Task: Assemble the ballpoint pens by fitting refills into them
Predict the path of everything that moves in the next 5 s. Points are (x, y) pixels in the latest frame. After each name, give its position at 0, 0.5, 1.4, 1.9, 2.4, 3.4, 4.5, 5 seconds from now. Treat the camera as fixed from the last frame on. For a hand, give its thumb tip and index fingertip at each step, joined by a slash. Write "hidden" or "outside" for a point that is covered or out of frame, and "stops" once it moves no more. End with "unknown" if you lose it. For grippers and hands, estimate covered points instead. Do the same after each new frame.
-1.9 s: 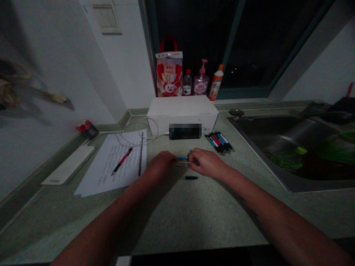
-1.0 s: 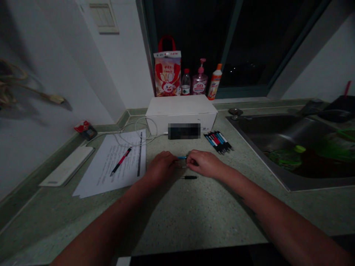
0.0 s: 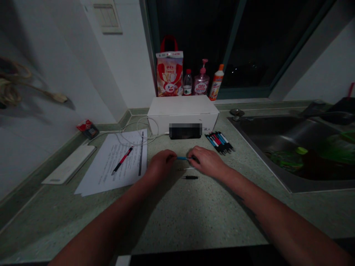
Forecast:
blue pen barrel: (185, 158) (185, 156) (197, 145) (195, 146) (189, 150) (192, 149) hidden hidden
black pen grip section: (191, 177) (191, 177) (191, 177) (191, 177) (191, 177) (175, 152) (177, 158) (178, 159)
thin white pen refill: (187, 168) (187, 168) (186, 151) (184, 148) (182, 148) (185, 149) hidden hidden
left hand: (173, 157)/(176, 159) (176, 157)/(176, 158) (174, 156)/(178, 156) (171, 153)/(176, 152) (174, 156)/(175, 143) (171, 155)/(177, 151) (176, 160)/(181, 158) (177, 161)/(180, 160)
right hand: (191, 159)/(189, 159) (190, 160)/(183, 157) (200, 148)/(196, 144) (198, 149)/(193, 145) (193, 155)/(184, 147) (198, 151)/(189, 149) (187, 159)/(183, 158) (185, 160)/(182, 160)

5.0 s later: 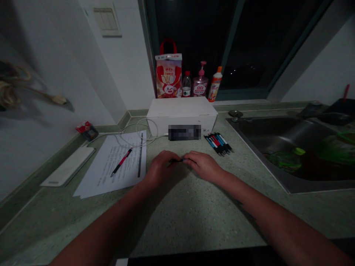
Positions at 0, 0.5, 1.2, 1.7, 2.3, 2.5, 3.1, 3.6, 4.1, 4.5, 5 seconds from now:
blue pen barrel: hidden hidden hidden hidden hidden (189, 156) (191, 150) (190, 154) (188, 148) (206, 142) (207, 141)
black pen grip section: (177, 160) (177, 158) (178, 157) (179, 157) (179, 158) (178, 156) (182, 157) (187, 166) (187, 161) hidden hidden
left hand: (176, 162)/(180, 162) (177, 159)/(178, 158) (176, 159)/(176, 156) (175, 157)/(176, 157) (175, 159)/(177, 159) (173, 157)/(174, 156) (177, 163)/(178, 164) (186, 177)/(188, 178) (184, 174)/(189, 171) (175, 163)/(179, 158) (159, 150)/(160, 147)
right hand: (184, 161)/(181, 162) (185, 160)/(182, 160) (186, 159)/(183, 159) (186, 159)/(183, 159) (186, 159)/(183, 163) (187, 159)/(186, 157) (193, 146)/(196, 140) (190, 149)/(193, 142) (186, 155)/(184, 152) (208, 146)/(208, 143) (209, 145)/(210, 140)

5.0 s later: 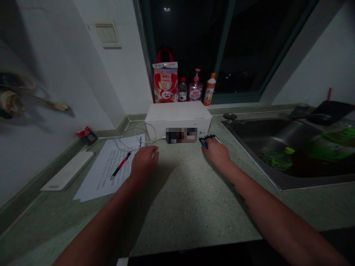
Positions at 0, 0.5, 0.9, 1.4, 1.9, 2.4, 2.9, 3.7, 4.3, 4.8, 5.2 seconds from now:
red pen barrel: (124, 160) (131, 155) (169, 155) (179, 158) (181, 155) (180, 157) (178, 159) (180, 159) (181, 159) (188, 152) (191, 146)
black pen grip section: (115, 174) (136, 169) (152, 166) (168, 162) (167, 161) (168, 163) (172, 163) (174, 163) (175, 163) (169, 158) (177, 171)
thin white pen refill: hidden hidden hidden hidden hidden hidden hidden hidden hidden (179, 156) (189, 171)
left hand: (157, 153)/(158, 149) (128, 159)/(124, 159) (164, 159)/(168, 156) (171, 162)/(175, 160) (170, 162)/(174, 163) (173, 163)/(177, 162) (174, 164)/(177, 162) (176, 165)/(179, 163) (176, 165)/(180, 163) (169, 161)/(172, 158) (179, 173)/(181, 172)
right hand: (205, 147)/(206, 142) (204, 146)/(206, 144) (183, 159)/(179, 151) (185, 157)/(186, 163) (184, 159)/(181, 158) (183, 162)/(181, 161) (182, 162)/(179, 165) (182, 164)/(180, 162) (182, 163)/(181, 164) (187, 157)/(184, 156) (193, 151)/(186, 147)

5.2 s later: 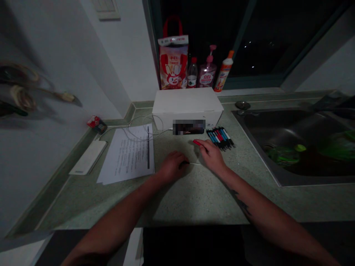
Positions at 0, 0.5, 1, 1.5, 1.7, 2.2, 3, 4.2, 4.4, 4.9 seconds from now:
red pen barrel: (200, 144) (189, 154) (190, 151) (196, 145) (200, 140) (201, 140) (197, 147) (188, 151) stops
black pen grip section: (184, 163) (185, 165) (185, 165) (185, 165) (185, 165) (185, 165) (185, 165) (180, 157) (176, 156) (176, 157)
thin white pen refill: (195, 164) (196, 167) (196, 167) (196, 167) (196, 167) (196, 167) (196, 167) (188, 155) (191, 152) (191, 155)
left hand: (185, 165)/(188, 164) (184, 152)/(184, 156) (181, 154)/(182, 151) (174, 155)/(183, 149) (174, 162)/(186, 150) (176, 160)/(185, 150) (178, 156)/(182, 152) (180, 158)/(186, 153) (177, 155)/(181, 151) (178, 157)/(180, 156)
right hand: (200, 146)/(193, 141) (190, 157)/(185, 154) (192, 154)/(189, 150) (195, 148)/(195, 145) (198, 144)/(198, 144) (199, 143)/(199, 142) (196, 149)/(194, 147) (191, 156)/(190, 156) (196, 152)/(194, 152) (197, 155)/(195, 156)

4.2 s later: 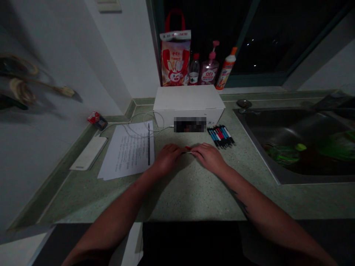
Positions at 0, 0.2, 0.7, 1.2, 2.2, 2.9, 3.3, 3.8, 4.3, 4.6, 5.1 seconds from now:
black pen grip section: (181, 154) (177, 153) (176, 154) (178, 153) (190, 151) (190, 153) (190, 153) (192, 154) (191, 165) (191, 166) (192, 162)
thin white pen refill: (189, 152) (192, 149) (191, 153) (190, 161) stops
left hand: (181, 155)/(187, 151) (177, 152)/(182, 149) (179, 154)/(181, 154) (182, 156)/(182, 149) (183, 152)/(183, 155) (185, 154)/(184, 155) (185, 155)/(185, 154) (184, 154)/(184, 155) (171, 153)/(177, 153) (174, 154)/(179, 154) (177, 152)/(179, 152)
right hand: (192, 153)/(191, 153) (196, 149)/(194, 150) (198, 152)/(195, 153) (193, 156)/(189, 153) (192, 154)/(190, 150) (190, 155)/(187, 152) (189, 155)/(186, 154) (189, 157)/(187, 154) (189, 168)/(186, 167) (189, 170)/(187, 166) (191, 164)/(189, 163)

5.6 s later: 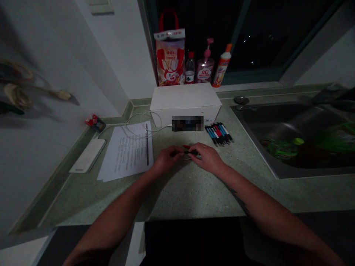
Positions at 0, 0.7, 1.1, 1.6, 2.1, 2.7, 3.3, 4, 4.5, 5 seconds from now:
black pen grip section: (190, 152) (189, 153) (189, 151) (188, 150) (187, 151) (194, 166) stops
left hand: (183, 154)/(184, 153) (183, 154)/(183, 153) (181, 153)/(182, 152) (181, 152)/(182, 152) (181, 153)/(183, 153) (188, 166)/(190, 166) (180, 156)/(181, 158) (180, 155)/(184, 155) (178, 153)/(182, 153) (183, 157)/(186, 157)
right hand: (190, 155)/(189, 153) (188, 156)/(186, 151) (188, 153)/(187, 150) (189, 153)/(188, 148) (189, 152)/(188, 152) (194, 149)/(194, 151) (197, 157)/(196, 158) (196, 154)/(193, 154) (195, 153)/(193, 154) (192, 156)/(190, 157)

